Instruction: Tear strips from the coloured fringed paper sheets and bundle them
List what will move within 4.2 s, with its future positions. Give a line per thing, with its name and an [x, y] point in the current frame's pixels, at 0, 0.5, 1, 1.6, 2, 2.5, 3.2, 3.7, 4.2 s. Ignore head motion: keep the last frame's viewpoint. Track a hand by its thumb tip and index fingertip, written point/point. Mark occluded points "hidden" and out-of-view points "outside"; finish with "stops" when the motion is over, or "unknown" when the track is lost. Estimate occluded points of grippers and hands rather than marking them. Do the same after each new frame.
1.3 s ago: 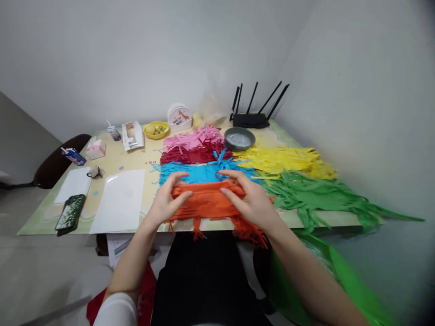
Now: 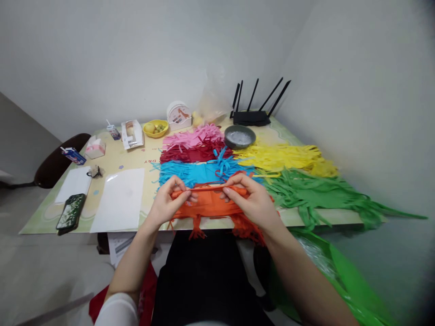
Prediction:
orange fringed paper sheet: [207, 192] [206, 197] [207, 201] [198, 183] [198, 164] [182, 173] [199, 189] [202, 186] [200, 189]
left hand: [192, 191]/[184, 193] [186, 194]/[189, 197] [200, 200]/[201, 204] [193, 179]/[200, 176] [197, 159]/[199, 159] [161, 168]/[166, 168] [195, 176]/[196, 171] [200, 182]/[202, 183] [199, 183]/[200, 184]
right hand: [222, 189]/[224, 189] [224, 193]/[220, 196] [226, 207]/[213, 207] [202, 179]/[199, 183] [202, 159]/[199, 160] [231, 142]/[233, 141] [242, 138]/[241, 134] [206, 184]/[203, 183] [202, 184]/[203, 182]

